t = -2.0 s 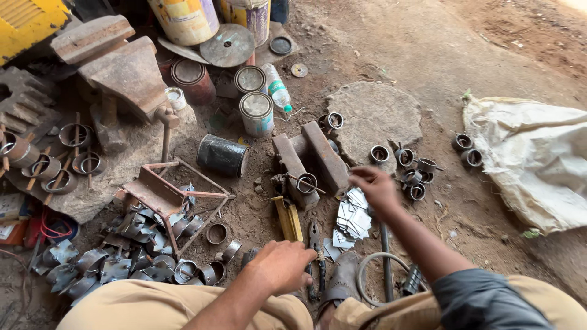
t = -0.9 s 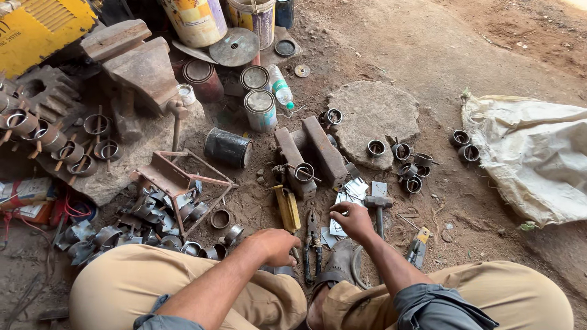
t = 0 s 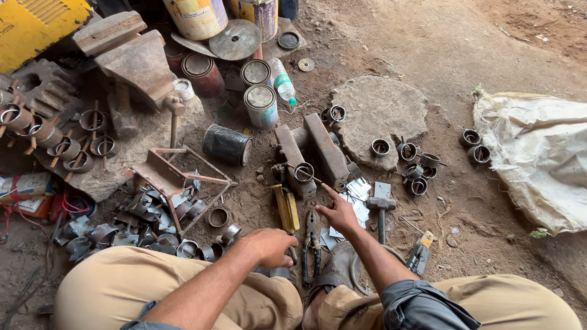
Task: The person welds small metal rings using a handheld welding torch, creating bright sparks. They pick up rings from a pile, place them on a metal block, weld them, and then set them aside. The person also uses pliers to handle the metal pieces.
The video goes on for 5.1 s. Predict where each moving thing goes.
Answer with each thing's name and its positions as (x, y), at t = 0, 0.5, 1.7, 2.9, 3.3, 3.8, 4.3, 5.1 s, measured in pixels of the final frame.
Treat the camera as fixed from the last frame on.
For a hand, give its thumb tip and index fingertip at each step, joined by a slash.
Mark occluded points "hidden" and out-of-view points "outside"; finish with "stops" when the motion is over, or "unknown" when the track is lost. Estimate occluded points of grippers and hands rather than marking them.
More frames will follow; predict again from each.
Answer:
yellow and black welding electrode holder: (421, 254) (421, 254) (421, 254) (416, 255) (426, 239) (421, 197) (348, 172) (343, 172)
left hand: (290, 265)/(292, 247) (294, 264)/(296, 246) (296, 267)/(297, 246) (303, 276)/(309, 254) (290, 269)/(295, 250) (292, 211)/(286, 185) (301, 214)/(299, 180) (299, 219)/(294, 184)
right hand: (314, 207)/(322, 180) (314, 206)/(323, 180) (316, 209)/(325, 182) (409, 251)/(417, 259) (424, 224)/(422, 229) (419, 199)/(426, 204) (329, 210)/(350, 200) (322, 213)/(334, 212)

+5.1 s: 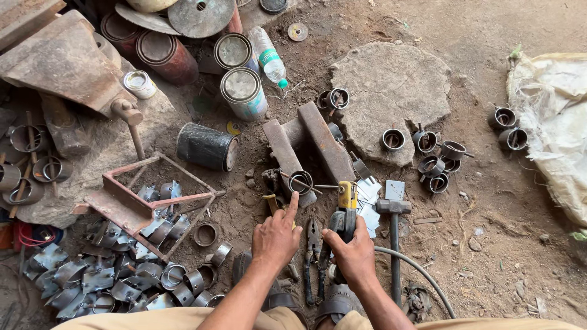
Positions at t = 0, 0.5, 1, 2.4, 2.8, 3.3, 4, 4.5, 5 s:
yellow and black welding electrode holder: (345, 215) (342, 214) (346, 213) (353, 207) (342, 212) (339, 212) (365, 206) stops
left hand: (300, 231)/(292, 191) (298, 231)/(291, 192) (296, 230)/(292, 190) (297, 228)/(292, 190) (296, 228)/(290, 190) (295, 224)/(294, 191) (289, 187)/(283, 196) (285, 179)/(283, 180) (309, 202)/(290, 176)
right hand: (324, 231)/(339, 226) (323, 231)/(338, 222) (326, 229)/(339, 225) (335, 223)/(345, 220) (325, 227)/(336, 222) (324, 230)/(334, 222) (342, 215)/(353, 211) stops

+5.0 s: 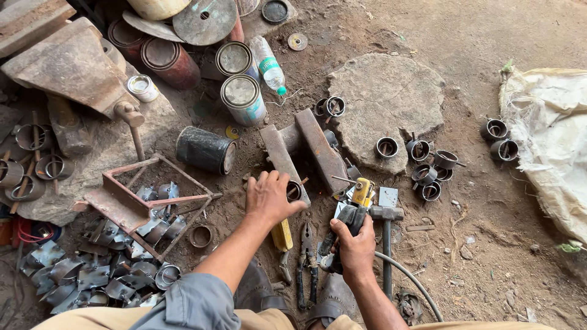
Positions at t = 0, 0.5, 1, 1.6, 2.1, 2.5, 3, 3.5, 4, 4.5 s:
yellow and black welding electrode holder: (355, 210) (338, 214) (336, 215) (335, 215) (332, 216) (345, 211) (341, 212) (338, 213) (374, 197) (490, 235)
metal ring with cross pin: (292, 192) (294, 192) (294, 193) (293, 192) (291, 192) (291, 192) (292, 193) (291, 192) (298, 204) (404, 184)
left hand: (304, 208)/(286, 181) (294, 210)/(291, 177) (295, 210)/(292, 180) (295, 210)/(291, 182) (294, 209)/(292, 182) (295, 209)/(292, 181) (295, 209)/(292, 180) (295, 210)/(291, 180) (305, 221)/(299, 192) (332, 174)/(330, 140)
right hand: (334, 221)/(347, 217) (320, 229)/(334, 224) (320, 230)/(332, 226) (319, 229)/(332, 227) (317, 230)/(329, 226) (327, 225)/(338, 224) (322, 226)/(336, 225) (320, 227)/(333, 224) (349, 209)/(364, 208) (457, 242)/(473, 232)

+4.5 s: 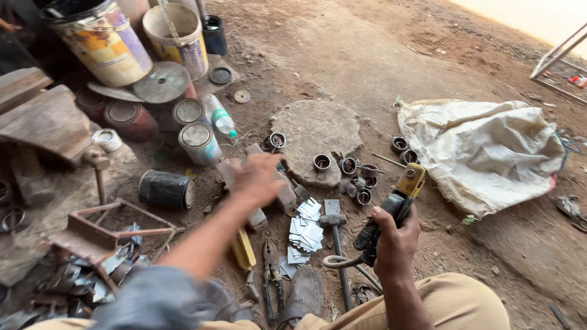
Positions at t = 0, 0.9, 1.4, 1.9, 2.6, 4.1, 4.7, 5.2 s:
yellow and black welding electrode holder: (396, 202) (351, 199) (355, 198) (348, 198) (338, 197) (326, 205) stops
metal ring with cross pin: hidden hidden hidden outside (155, 163) (254, 206) (257, 207) (258, 208)
left hand: (282, 187)/(276, 160) (129, 199)/(115, 192) outside outside (145, 182)/(147, 177) (243, 214)/(241, 203) (240, 206)/(246, 203) (242, 202)/(249, 202)
right hand: (376, 211)/(387, 204) (335, 207)/(342, 198) (339, 209)/(346, 201) unknown

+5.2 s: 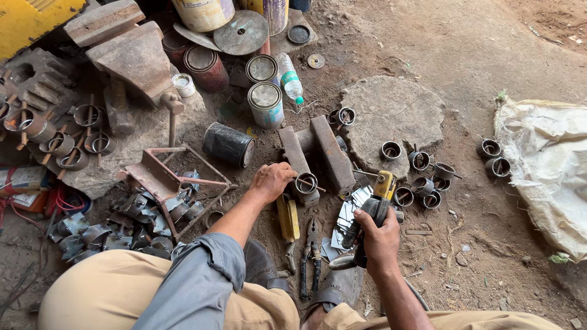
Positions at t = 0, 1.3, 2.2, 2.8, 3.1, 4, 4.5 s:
yellow and black welding electrode holder: (377, 202) (353, 205) (340, 206) stops
left hand: (291, 173)/(298, 175) (303, 199)/(301, 172) stops
right hand: (357, 212)/(368, 210) (336, 213)/(345, 216) (326, 214)/(335, 215) stops

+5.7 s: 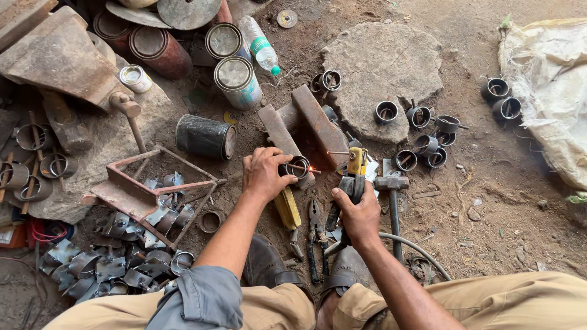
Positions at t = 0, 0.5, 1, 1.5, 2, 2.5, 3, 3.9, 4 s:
yellow and black welding electrode holder: (352, 180) (352, 178) (357, 173) (358, 174) (350, 179) (347, 180) (340, 186) stops
left hand: (295, 183)/(290, 158) (295, 183)/(288, 160) (309, 167)/(286, 157) (292, 162)/(282, 157) (293, 165)/(277, 160) (294, 166)/(279, 165) (294, 170)/(287, 177) (296, 166)/(284, 181) (295, 167)/(283, 182)
right hand: (334, 190)/(347, 191) (333, 190)/(345, 189) (338, 184)/(351, 183) (339, 186)/(352, 184) (332, 191)/(344, 190) (330, 194)/(342, 191) (325, 196)/(335, 195) stops

